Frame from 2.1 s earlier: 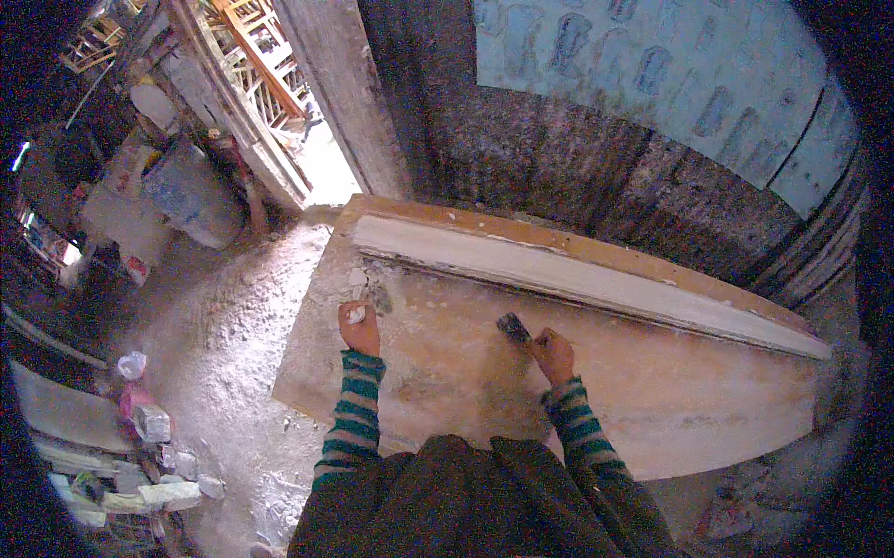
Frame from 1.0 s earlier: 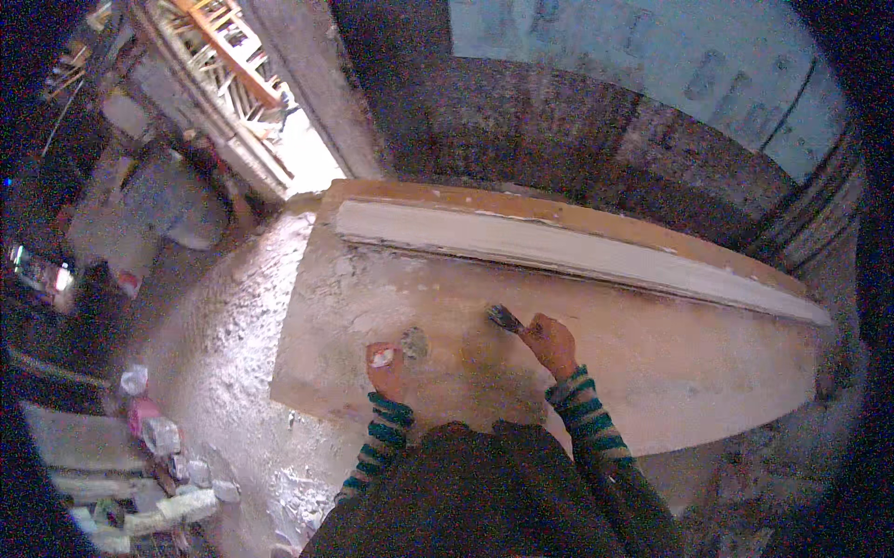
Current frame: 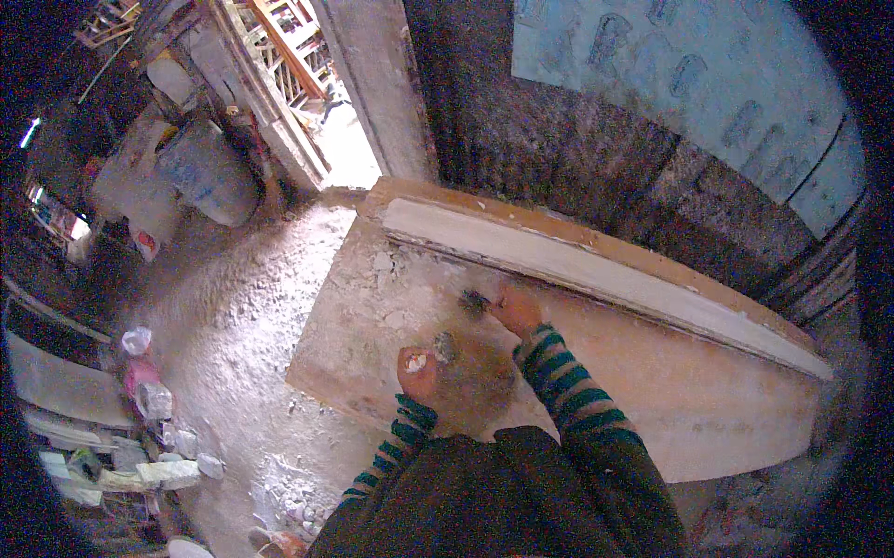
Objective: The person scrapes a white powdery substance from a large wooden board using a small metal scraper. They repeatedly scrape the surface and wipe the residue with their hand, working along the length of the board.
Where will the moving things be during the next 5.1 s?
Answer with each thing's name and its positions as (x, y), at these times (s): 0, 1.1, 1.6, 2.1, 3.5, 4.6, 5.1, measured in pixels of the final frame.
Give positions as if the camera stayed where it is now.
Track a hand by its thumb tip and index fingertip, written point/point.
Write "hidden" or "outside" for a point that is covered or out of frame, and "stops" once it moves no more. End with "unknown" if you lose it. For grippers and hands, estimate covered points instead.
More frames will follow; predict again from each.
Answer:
dark metal scraper: (478, 301) (495, 310) (504, 308) (489, 308) (498, 320) (583, 324) (587, 328)
white-handled brush: (434, 353) (439, 353) (437, 355) (436, 355) (422, 337) (445, 352) (445, 354)
left hand: (430, 353)/(424, 353) (438, 358)/(432, 358) (433, 356)/(429, 356) (435, 354)/(430, 354) (414, 340)/(408, 339) (442, 355)/(437, 353) (438, 352)/(433, 352)
right hand: (491, 310)/(503, 308) (500, 315)/(517, 316) (516, 317)/(530, 317) (500, 315)/(507, 314) (512, 331)/(518, 325) (593, 339)/(599, 342) (592, 339)/(599, 342)

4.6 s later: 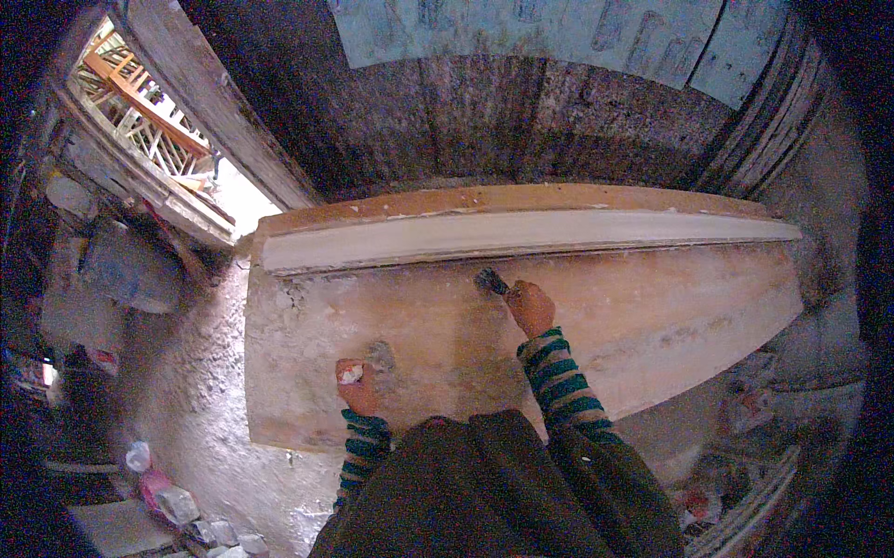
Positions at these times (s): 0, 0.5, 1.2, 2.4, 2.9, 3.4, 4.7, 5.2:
dark metal scraper: (494, 285) (499, 288) (476, 312) (468, 311) (481, 292) (546, 328) (512, 333) (511, 351)
white-handled brush: (370, 363) (370, 365) (372, 366) (373, 365) (429, 327) (361, 301) (328, 309) (268, 334)
left hand: (369, 366)/(362, 367) (364, 366)/(359, 368) (368, 368)/(363, 371) (369, 371)/(362, 371) (423, 328)/(415, 326) (355, 305)/(351, 305) (308, 324)/(304, 323) (262, 329)/(258, 330)
right hand: (510, 296)/(519, 295) (508, 297)/(517, 297) (488, 325)/(495, 325) (477, 320)/(484, 315) (492, 302)/(504, 301) (557, 345)/(567, 345) (526, 352)/(532, 349) (528, 370)/(536, 367)

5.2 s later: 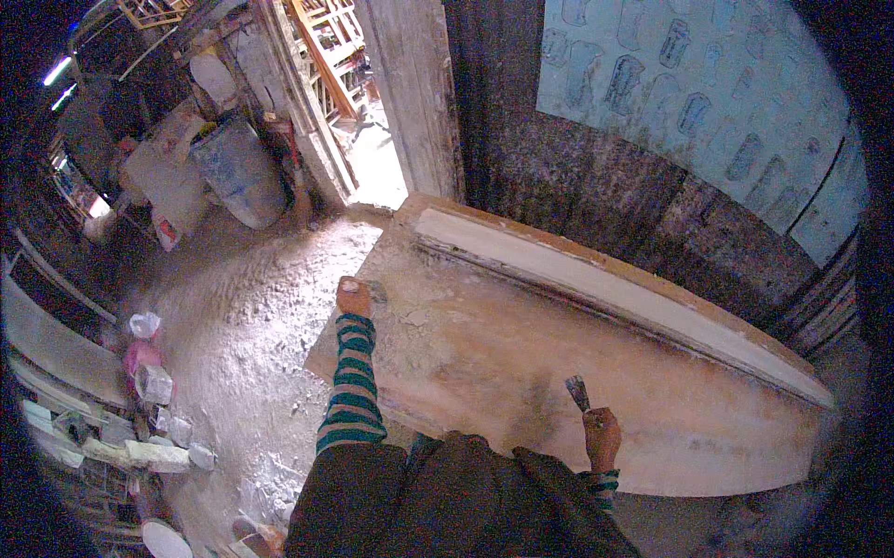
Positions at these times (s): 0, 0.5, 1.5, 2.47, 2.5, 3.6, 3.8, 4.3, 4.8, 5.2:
dark metal scraper: (578, 395) (486, 364) (464, 384) (428, 404) (428, 403) (493, 392) (486, 400) (439, 376) (458, 355) (515, 405)
white-handled brush: (366, 290) (381, 311) (323, 314) (308, 360) (310, 363) (435, 394) (369, 348) (327, 365) (447, 378) (326, 318)
left hand: (362, 283)/(358, 282) (386, 308)/(379, 306) (323, 310)/(319, 308) (306, 359)/(298, 358) (306, 361)/(299, 361) (427, 386)/(423, 383) (371, 345)/(366, 344) (324, 363)/(316, 363) (444, 376)/(441, 372) (323, 319)/(318, 319)
right hand: (585, 416)/(592, 416) (502, 389)/(511, 388) (471, 409)/(479, 409) (439, 422)/(449, 421) (440, 421)/(450, 421) (504, 407)/(521, 408) (498, 416)/(513, 418) (446, 386)/(459, 386) (471, 370)/(490, 372) (525, 420)/(540, 423)

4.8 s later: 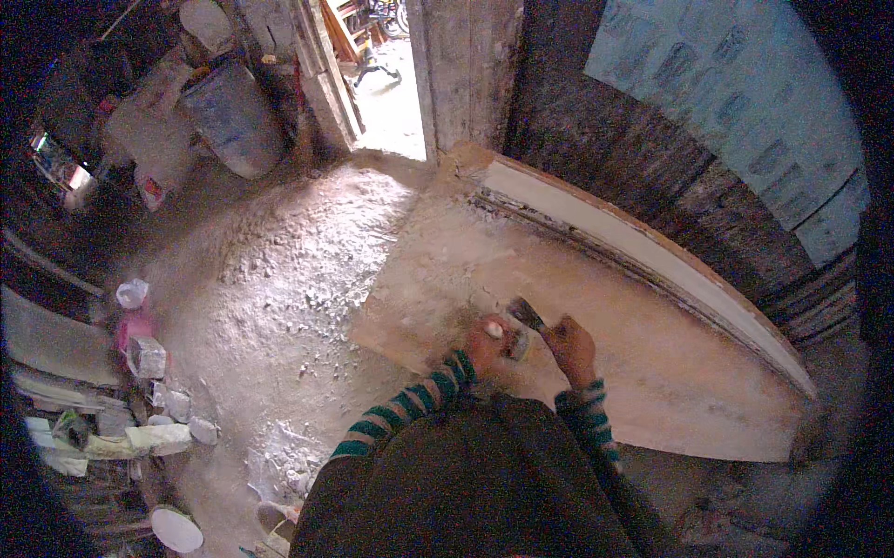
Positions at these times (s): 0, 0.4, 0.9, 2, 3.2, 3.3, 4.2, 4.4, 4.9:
dark metal scraper: (528, 317) (568, 367) (451, 281) (425, 280) (477, 305) (508, 338) (467, 328) (485, 375) (386, 294)
white-handled brush: (510, 339) (377, 273) (441, 341) (437, 352) (448, 329) (416, 308) (418, 338) (358, 300) (334, 331)
left hand: (507, 337)/(504, 333) (373, 273)/(368, 273) (428, 339)/(424, 330) (430, 349)/(425, 346) (442, 326)/(438, 323) (413, 300)/(409, 300) (409, 334)/(406, 331) (356, 302)/(352, 303) (327, 332)/(318, 332)
right hand: (542, 333)/(558, 335) (578, 382)/(590, 386) (471, 291)/(486, 288) (447, 289)/(459, 285) (492, 315)/(511, 314) (519, 348)/(538, 348) (480, 337)/(498, 336) (499, 387)/(515, 387) (399, 306)/(414, 304)

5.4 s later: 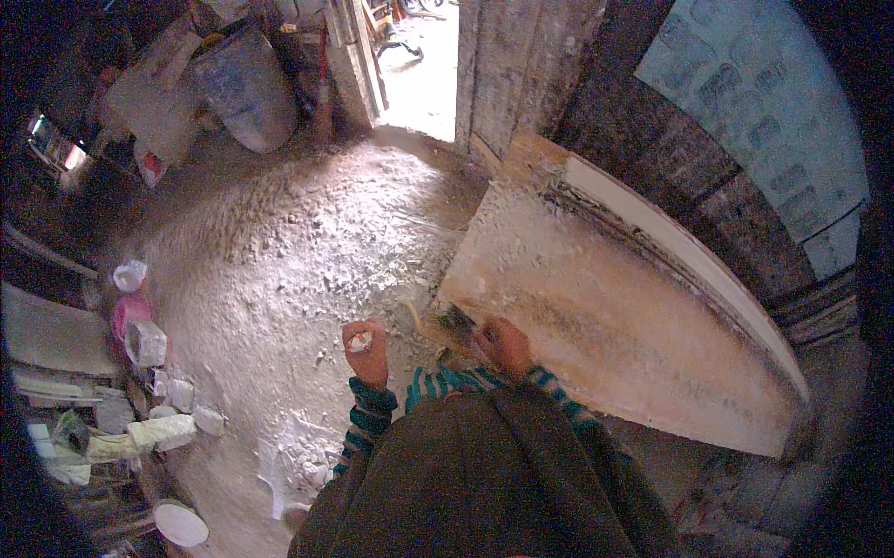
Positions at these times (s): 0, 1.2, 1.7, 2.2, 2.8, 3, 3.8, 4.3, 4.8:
dark metal scraper: (461, 321) (547, 342) (583, 356) (612, 362) (623, 371) (620, 370) (623, 348) (590, 340) (498, 287)
white-handled brush: (386, 326) (505, 354) (436, 306) (399, 303) (538, 374) (390, 314) (398, 285) (462, 284) (400, 311)
left hand: (382, 329)/(371, 330) (487, 357)/(487, 346) (434, 310)/(433, 302) (399, 308)/(396, 307) (527, 366)/(527, 361) (391, 318)/(389, 315) (400, 285)/(397, 281) (462, 287)/(459, 280) (392, 315)/(384, 311)
right hand: (480, 337)/(490, 335) (561, 363)/(572, 367) (591, 380)/(600, 386) (618, 385)/(625, 392) (630, 393)/(637, 398) (628, 391)/(635, 396) (632, 366)/(639, 372) (599, 359)/(608, 360) (513, 304)/(524, 305)

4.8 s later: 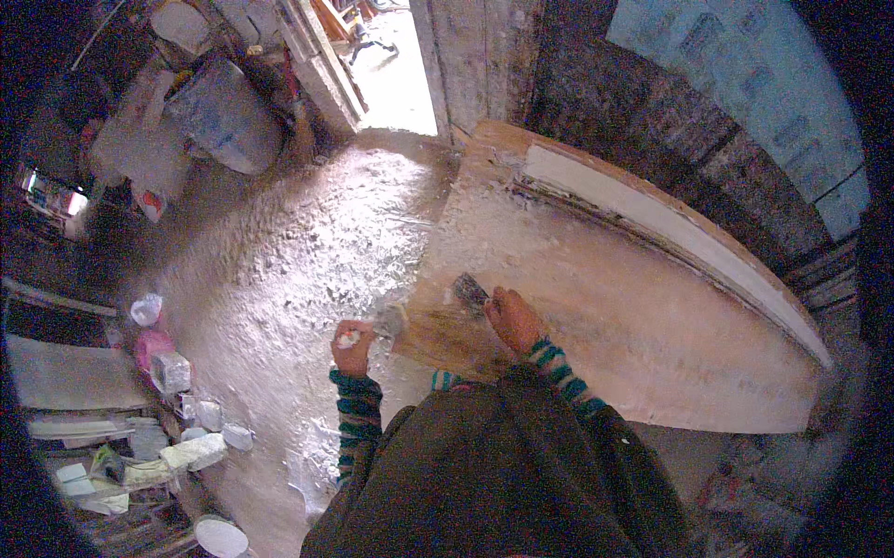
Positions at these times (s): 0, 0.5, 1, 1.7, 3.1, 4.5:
dark metal scraper: (472, 293) (489, 309) (487, 326) (478, 300) (496, 320) (473, 292)
white-handled brush: (377, 328) (397, 338) (399, 336) (402, 334) (403, 334) (446, 329)
left hand: (370, 333)/(362, 330) (394, 342)/(389, 341) (396, 342)/(391, 340) (395, 339)/(392, 337) (401, 341)/(398, 335) (444, 331)/(441, 328)
right hand: (489, 309)/(502, 308) (506, 327)/(519, 323) (505, 342)/(517, 340) (495, 319)/(510, 318) (510, 343)/(524, 343) (487, 304)/(501, 303)

